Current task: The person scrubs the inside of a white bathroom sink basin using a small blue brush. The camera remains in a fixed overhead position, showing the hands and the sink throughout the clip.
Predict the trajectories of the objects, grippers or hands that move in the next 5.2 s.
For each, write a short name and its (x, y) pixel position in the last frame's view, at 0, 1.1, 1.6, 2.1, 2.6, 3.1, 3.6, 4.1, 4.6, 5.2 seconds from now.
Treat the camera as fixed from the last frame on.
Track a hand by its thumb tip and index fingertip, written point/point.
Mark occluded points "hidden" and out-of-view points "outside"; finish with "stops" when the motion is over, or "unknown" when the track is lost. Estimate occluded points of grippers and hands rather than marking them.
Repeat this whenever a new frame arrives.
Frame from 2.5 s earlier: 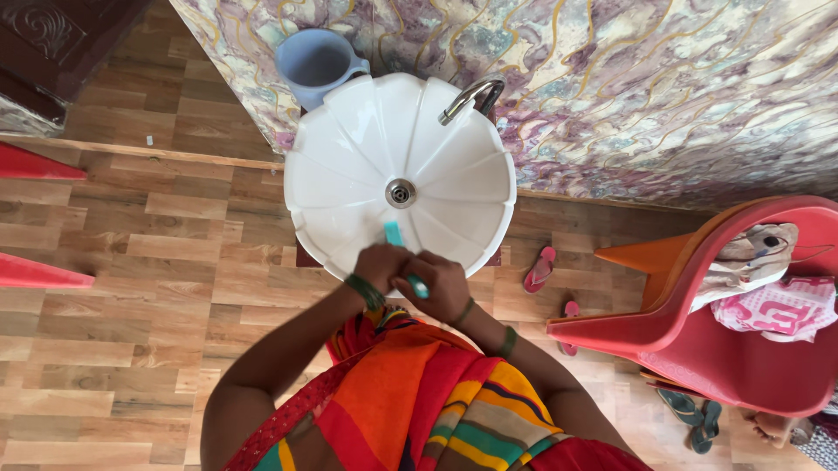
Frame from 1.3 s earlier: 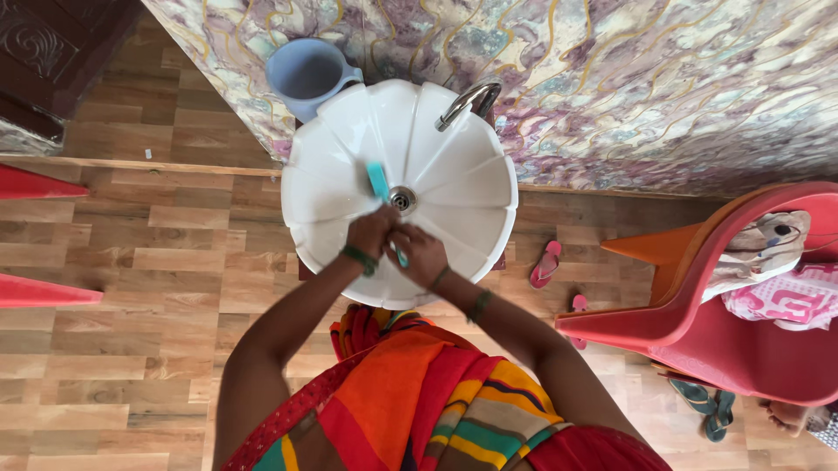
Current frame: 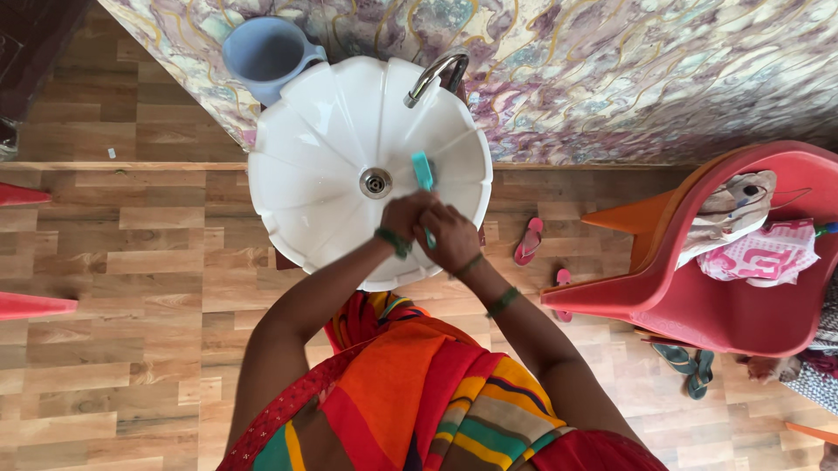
small turquoise scrub brush: (426, 200) (410, 245) (400, 250) (387, 224) (364, 202) (371, 209) (386, 243) (400, 257) (417, 238) (421, 207)
left hand: (433, 212)/(440, 204) (416, 252)/(416, 252) (403, 259)/(403, 255) (402, 236)/(400, 233) (377, 214)/(376, 218) (379, 216)/(377, 219) (398, 263)/(396, 249) (416, 271)/(409, 256) (421, 254)/(422, 239) (416, 225)/(426, 208)
right hand: (417, 229)/(425, 226) (409, 273)/(417, 268) (404, 285)/(401, 268) (411, 249)/(396, 238) (387, 234)/(375, 224) (394, 251)/(380, 231) (418, 275)/(403, 260) (431, 279)/(421, 267) (430, 271)/(424, 254) (421, 261)/(418, 240)

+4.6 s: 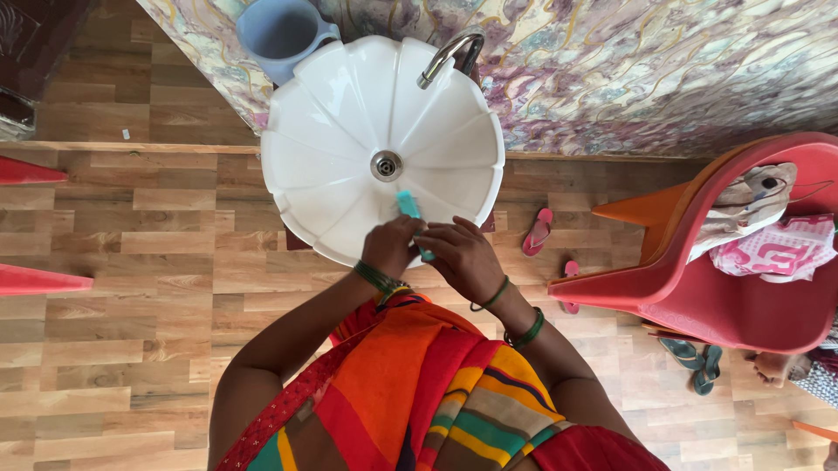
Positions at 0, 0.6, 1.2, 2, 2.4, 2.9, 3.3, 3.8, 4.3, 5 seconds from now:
small turquoise scrub brush: (416, 226) (422, 195) (388, 193) (345, 172) (372, 249) (398, 241) (396, 214) (421, 197) (427, 185) (429, 164)
left hand: (421, 243)/(422, 228) (417, 214)/(427, 197) (388, 210)/(391, 198) (354, 192)/(351, 192) (382, 260)/(375, 260) (405, 257)/(404, 244) (399, 227)/(403, 213) (418, 211)/(426, 189) (423, 203)/(432, 181) (423, 188)/(432, 163)
right hand: (428, 259)/(422, 241) (421, 249)/(417, 228) (402, 249)/(392, 231) (371, 230)/(359, 207) (406, 287)/(390, 266) (414, 277)/(405, 258) (403, 262)/(394, 243) (412, 244)/(408, 223) (420, 240)/(415, 217) (426, 224)/(420, 201)

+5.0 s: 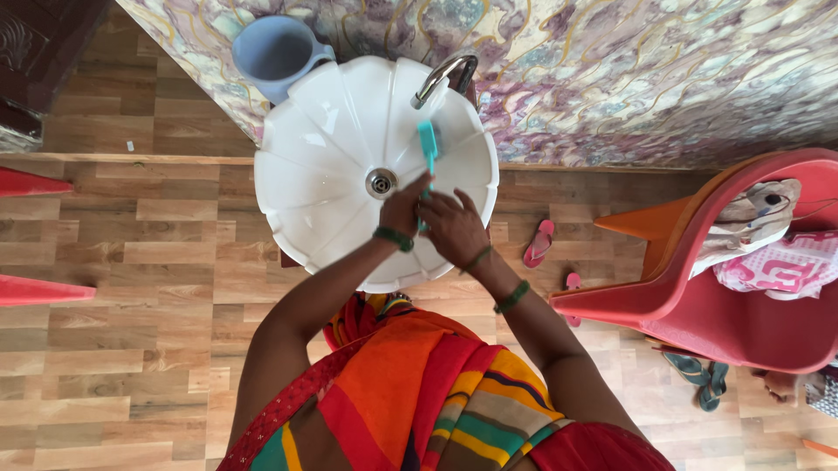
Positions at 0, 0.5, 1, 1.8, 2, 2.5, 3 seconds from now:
small turquoise scrub brush: (428, 177) (430, 185) (434, 209) (429, 211) (411, 255) (371, 229) (355, 166)
left hand: (422, 200)/(432, 176) (424, 206)/(434, 185) (425, 229)/(438, 204) (423, 227)/(433, 208) (417, 272)/(410, 264) (376, 243)/(374, 242) (360, 187)/(364, 173)
right hand: (424, 236)/(419, 213) (426, 243)/(422, 219) (422, 263)/(419, 239) (421, 265)/(418, 242) (420, 301)/(414, 280) (395, 281)/(383, 255) (375, 230)/(363, 204)

